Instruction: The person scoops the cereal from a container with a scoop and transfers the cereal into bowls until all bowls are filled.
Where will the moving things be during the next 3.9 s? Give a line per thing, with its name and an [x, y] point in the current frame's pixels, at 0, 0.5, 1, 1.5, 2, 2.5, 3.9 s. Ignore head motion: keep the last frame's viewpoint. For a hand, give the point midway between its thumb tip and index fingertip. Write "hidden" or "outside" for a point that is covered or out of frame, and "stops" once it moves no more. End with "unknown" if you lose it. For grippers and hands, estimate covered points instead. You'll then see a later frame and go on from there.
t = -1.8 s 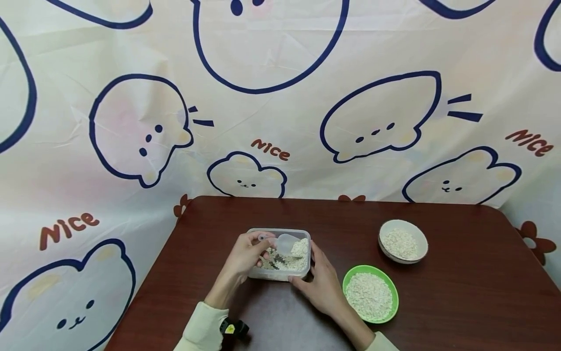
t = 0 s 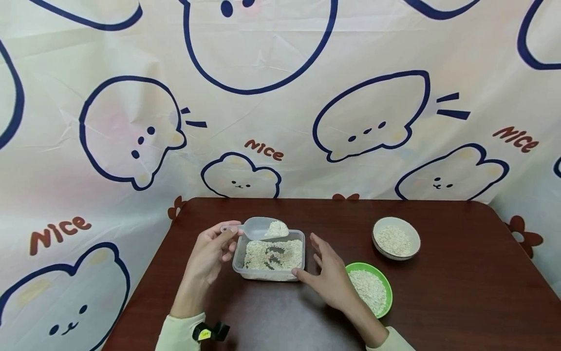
translucent plastic scoop: [256, 228] [278, 220] [316, 218] [347, 214] [364, 213] [375, 218] [364, 211]
left hand: [234, 226] [256, 217] [293, 213] [325, 208] [347, 207] [362, 212] [350, 204]
right hand: [298, 250] [315, 245] [347, 239] [379, 236] [405, 238] [401, 243] [404, 244]

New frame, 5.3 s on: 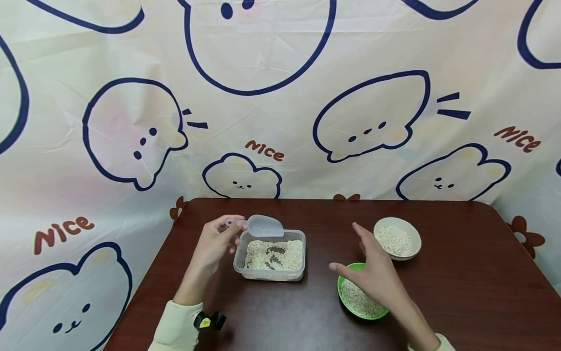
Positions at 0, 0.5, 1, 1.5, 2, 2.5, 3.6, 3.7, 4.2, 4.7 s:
translucent plastic scoop: [257, 225] [247, 233] [244, 240] [244, 243] [260, 249] [275, 250] [274, 251] [273, 251] [262, 248] [256, 238]
left hand: [238, 221] [230, 228] [229, 233] [229, 237] [246, 242] [261, 247] [259, 250] [256, 249] [242, 246] [235, 237]
right hand: [337, 243] [305, 254] [293, 260] [290, 261] [291, 259] [291, 259] [291, 259] [291, 259] [294, 255] [298, 250]

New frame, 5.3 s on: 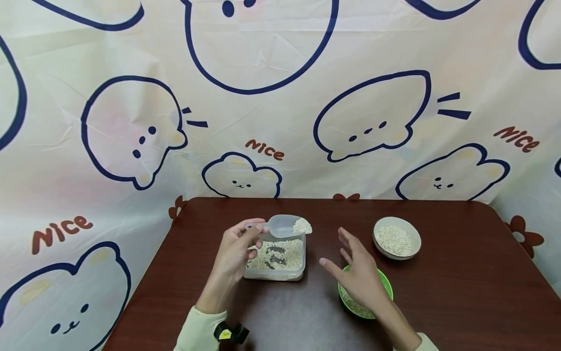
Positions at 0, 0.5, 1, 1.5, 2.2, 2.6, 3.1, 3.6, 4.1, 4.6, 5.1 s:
translucent plastic scoop: [280, 226] [308, 222] [337, 221] [358, 218] [376, 218] [377, 216] [374, 216] [324, 210] [271, 217] [248, 230] [244, 236]
left hand: [258, 224] [288, 218] [316, 216] [341, 211] [363, 212] [366, 209] [360, 210] [305, 204] [253, 213] [230, 225] [228, 229]
right hand: [326, 244] [355, 241] [382, 241] [399, 241] [404, 243] [403, 245] [404, 244] [412, 238] [393, 235] [351, 239] [313, 250]

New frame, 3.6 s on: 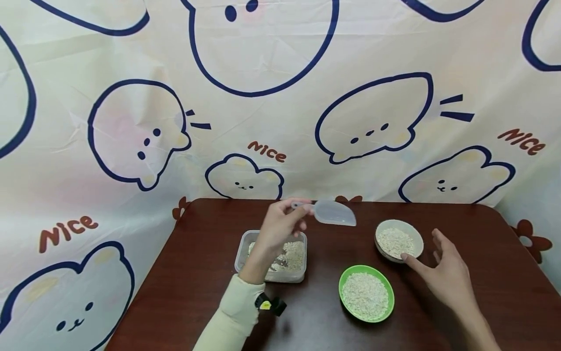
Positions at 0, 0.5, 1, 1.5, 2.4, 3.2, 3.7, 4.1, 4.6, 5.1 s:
translucent plastic scoop: [325, 212] [273, 218] [250, 231] [245, 237] [249, 252] [272, 258] [277, 258] [277, 258] [276, 258] [271, 254]
left hand: [306, 205] [254, 214] [232, 226] [229, 229] [236, 242] [257, 255] [262, 253] [265, 255] [264, 256] [255, 252]
right hand: [414, 241] [395, 237] [352, 241] [314, 251] [292, 262] stops

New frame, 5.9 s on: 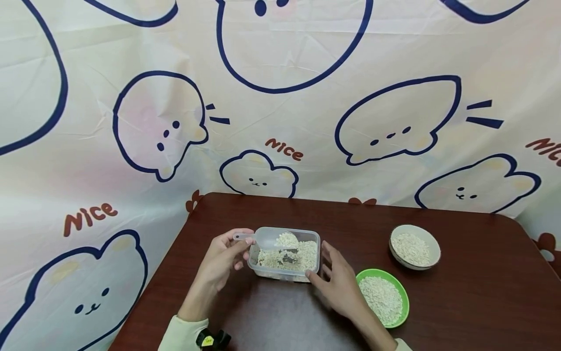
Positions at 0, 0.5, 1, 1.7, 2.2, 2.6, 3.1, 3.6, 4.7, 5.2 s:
translucent plastic scoop: [266, 239] [281, 232] [305, 227] [353, 223] [374, 219] [388, 222] [396, 222] [393, 218] [303, 216] [274, 226]
left hand: [248, 238] [261, 229] [286, 224] [334, 219] [358, 214] [374, 216] [387, 217] [384, 212] [286, 212] [257, 223]
right hand: [310, 256] [322, 250] [341, 247] [382, 244] [416, 242] [426, 248] [423, 252] [423, 253] [402, 244] [357, 247]

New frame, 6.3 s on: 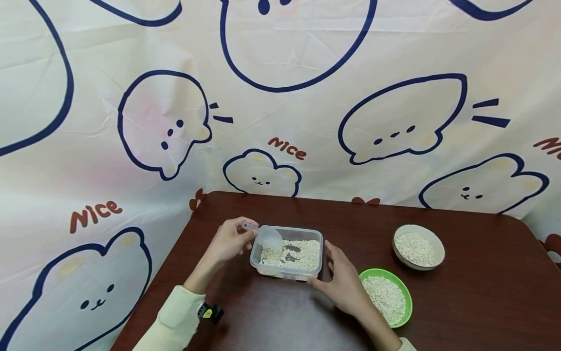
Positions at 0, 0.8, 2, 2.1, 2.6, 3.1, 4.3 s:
translucent plastic scoop: [265, 235] [282, 242] [297, 243] [297, 243] [297, 242] [295, 242] [276, 231]
left hand: [252, 231] [271, 239] [284, 240] [284, 240] [284, 240] [280, 238] [257, 229]

